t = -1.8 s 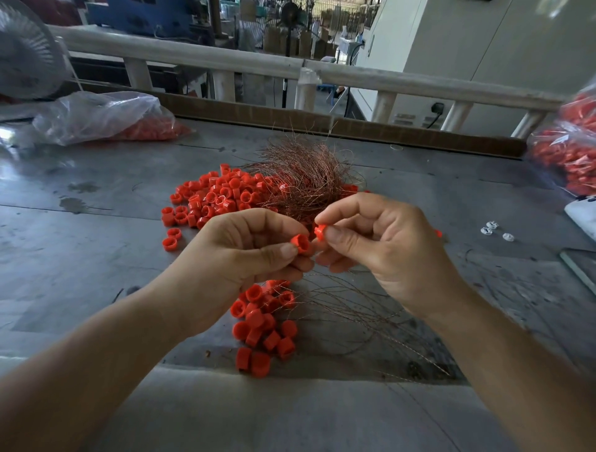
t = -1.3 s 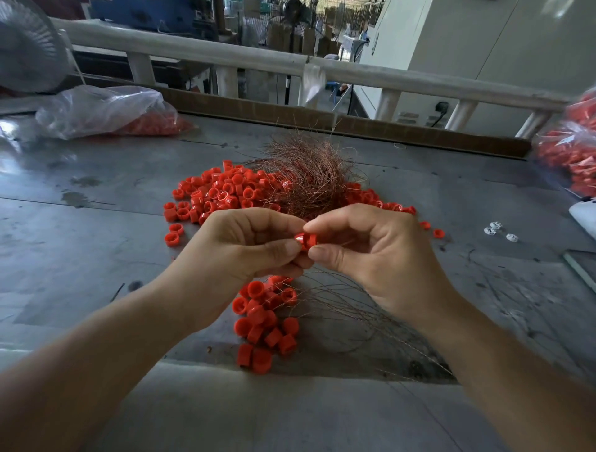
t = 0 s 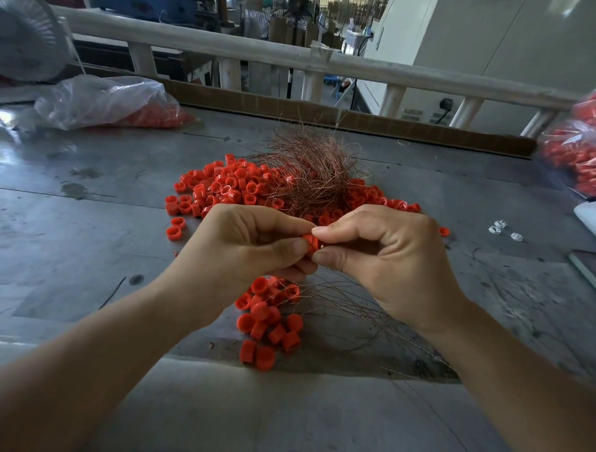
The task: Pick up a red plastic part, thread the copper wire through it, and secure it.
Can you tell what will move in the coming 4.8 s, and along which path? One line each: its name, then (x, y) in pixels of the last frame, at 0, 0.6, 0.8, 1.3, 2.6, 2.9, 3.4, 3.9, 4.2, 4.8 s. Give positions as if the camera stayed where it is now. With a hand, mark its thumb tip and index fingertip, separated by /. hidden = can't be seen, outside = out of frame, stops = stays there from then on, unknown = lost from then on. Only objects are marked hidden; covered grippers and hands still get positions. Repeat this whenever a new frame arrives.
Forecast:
red plastic cap: (309, 244) (312, 249) (313, 251) (310, 248) (318, 262) (319, 250) (316, 248) hidden hidden hidden
thin copper wire: hidden hidden hidden hidden hidden hidden (332, 290) (315, 233) (312, 239) (353, 311)
left hand: (306, 258)/(329, 236) (307, 261)/(331, 234) (320, 268)/(332, 240) (308, 259)/(320, 247) (343, 279)/(340, 175) (347, 281)/(336, 173) (331, 296)/(337, 195) (284, 214)/(293, 181) (274, 226)/(291, 207) (236, 220)/(243, 206)
right hand: (307, 253)/(307, 215) (307, 261)/(304, 232) (302, 266)/(297, 222) (301, 259)/(302, 228) (300, 265)/(305, 274) (301, 257)/(305, 261) (299, 266)/(299, 224) (319, 236)/(317, 228) (317, 256)/(326, 261) (332, 225)/(340, 238)

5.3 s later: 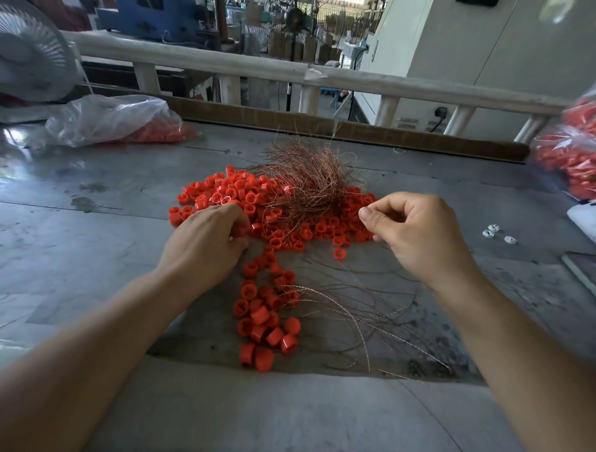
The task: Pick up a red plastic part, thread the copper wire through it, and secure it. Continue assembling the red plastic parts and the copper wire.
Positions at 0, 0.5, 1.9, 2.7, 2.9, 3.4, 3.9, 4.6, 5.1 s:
red plastic cap: hidden hidden hidden hidden hidden hidden (324, 276) (325, 294) hidden
thin copper wire: hidden hidden (323, 232) (323, 215) (314, 207) (319, 253) (320, 255) (319, 265) (341, 212)
left hand: (244, 234)/(247, 223) (275, 226)/(269, 225) (302, 235)/(309, 229) (300, 236)/(306, 230) (290, 223)/(298, 215) (323, 279)/(337, 268) (329, 284)/(345, 267) (336, 289)/(345, 275) (318, 276)/(339, 259)
right hand: (355, 204)/(360, 219) (355, 244)/(363, 247) (328, 243)/(338, 245) (360, 187)/(368, 194) (341, 206)/(336, 253) (319, 234)/(297, 243) (314, 238)/(284, 244) (294, 251)/(273, 262) (333, 238)/(319, 232)

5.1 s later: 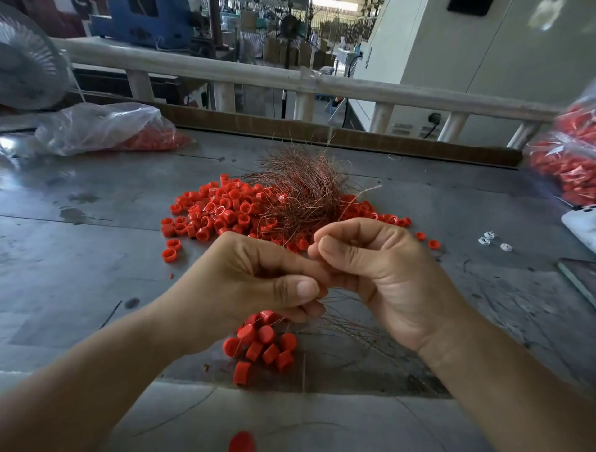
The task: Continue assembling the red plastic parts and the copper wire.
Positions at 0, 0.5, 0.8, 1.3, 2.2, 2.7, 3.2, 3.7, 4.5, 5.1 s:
red plastic cap: hidden hidden hidden (323, 294) (291, 244) (296, 246) (295, 240) (295, 240) (285, 234) (286, 237)
thin copper wire: (335, 228) (323, 260) (328, 264) (332, 253) (318, 236) (315, 249) (318, 244) (315, 248) (292, 245) (293, 249)
left hand: (313, 295)/(334, 276) (325, 297)/(334, 279) (321, 298)/(340, 276) (319, 311)/(336, 293) (299, 276)/(303, 232) (299, 283)/(312, 235) (292, 275)/(312, 230) (284, 260)/(309, 230) (277, 249)/(301, 229) (279, 255)/(303, 232)
right hand: (328, 255)/(313, 249) (323, 241)/(317, 251) (327, 243)/(321, 246) (350, 224)/(330, 219) (322, 241)/(318, 234) (318, 250)/(313, 251) (325, 244)/(319, 249) (316, 250)/(313, 250) (360, 222)/(361, 228) (334, 257)/(336, 256)

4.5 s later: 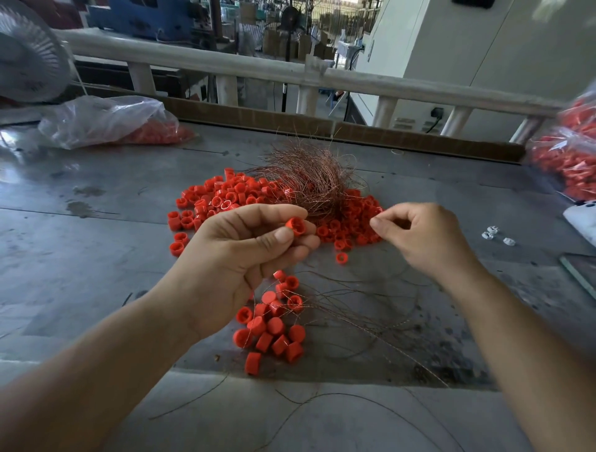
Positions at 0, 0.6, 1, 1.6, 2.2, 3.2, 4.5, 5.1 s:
red plastic cap: (295, 226) (297, 229) (301, 238) (303, 241) (306, 248) (317, 265) (258, 219) hidden
thin copper wire: (303, 238) (304, 241) (308, 252) (310, 266) (314, 279) (324, 293) (303, 227) (311, 240)
small red plastic insert: (342, 258) (344, 255) (344, 226) (327, 236) (317, 249) hidden hidden hidden
left hand: (287, 242)/(312, 221) (290, 247)/(314, 225) (295, 253)/(318, 233) (298, 255)/(321, 233) (305, 266)/(313, 247) (310, 276)/(319, 236) (275, 218)/(281, 197) (269, 249)/(278, 231)
right hand: (366, 216)/(367, 222) (339, 251)/(341, 249) (346, 229)/(331, 226) (316, 245)/(308, 221) (307, 255)/(305, 226) (301, 279)/(289, 251) (328, 234)/(324, 237) (332, 235)/(338, 244)

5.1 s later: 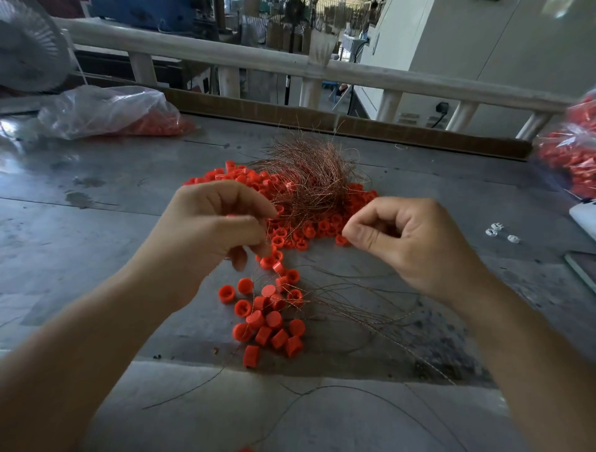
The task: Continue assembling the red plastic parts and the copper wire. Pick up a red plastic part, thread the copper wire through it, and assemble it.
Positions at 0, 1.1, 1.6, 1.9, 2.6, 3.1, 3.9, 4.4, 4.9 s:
thin copper wire: (312, 233) (313, 331) (313, 331) (313, 331) hidden hidden hidden hidden hidden
red plastic cap: hidden hidden hidden (274, 230) hidden hidden hidden hidden (292, 230)
thin copper wire: hidden hidden hidden hidden (334, 211) (346, 202) (321, 248) (316, 244) (325, 230)
left hand: (269, 242)/(279, 223) (214, 224)/(213, 206) (244, 214)/(254, 202) (282, 240)/(293, 222) (277, 244)/(297, 224) (294, 251)/(305, 233) (327, 270)/(335, 245) (324, 251)/(326, 243) (314, 255)/(325, 222)
right hand: (334, 229)/(339, 237) (332, 246)/(345, 256) (334, 242)/(347, 255) (331, 242)/(334, 234) (345, 214)/(336, 202) (373, 192)/(387, 187) (295, 269)/(308, 195) (293, 257)/(296, 210) (329, 226)/(327, 229)

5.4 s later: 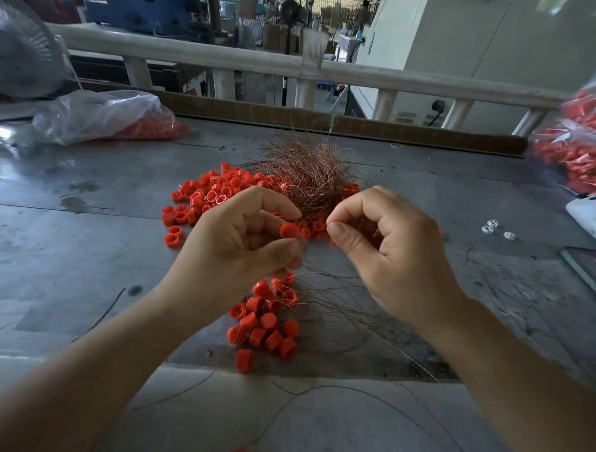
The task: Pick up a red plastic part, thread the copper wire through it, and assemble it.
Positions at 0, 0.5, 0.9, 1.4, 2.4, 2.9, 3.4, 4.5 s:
red plastic cap: (290, 231) (302, 232) (304, 228) (305, 230) (304, 232) (297, 225) (299, 229) (297, 236)
thin copper wire: (323, 224) (315, 234) (318, 230) (318, 231) (317, 249) (305, 245) (310, 252) (312, 265)
small red plastic insert: hidden hidden hidden hidden hidden hidden (382, 229) (338, 225)
left hand: (303, 252)/(303, 219) (306, 258)/(319, 219) (298, 247)/(316, 203) (294, 246)/(317, 202) (294, 248)/(318, 227) (290, 241)/(311, 220) (291, 244)/(314, 222) (292, 250)/(316, 228)
right hand: (326, 222)/(325, 226) (312, 232)/(316, 238) (320, 227)/(323, 237) (318, 231)/(322, 237) (306, 262)/(330, 235) (378, 216)/(375, 210) (379, 230)/(376, 221) (321, 237)/(331, 218)

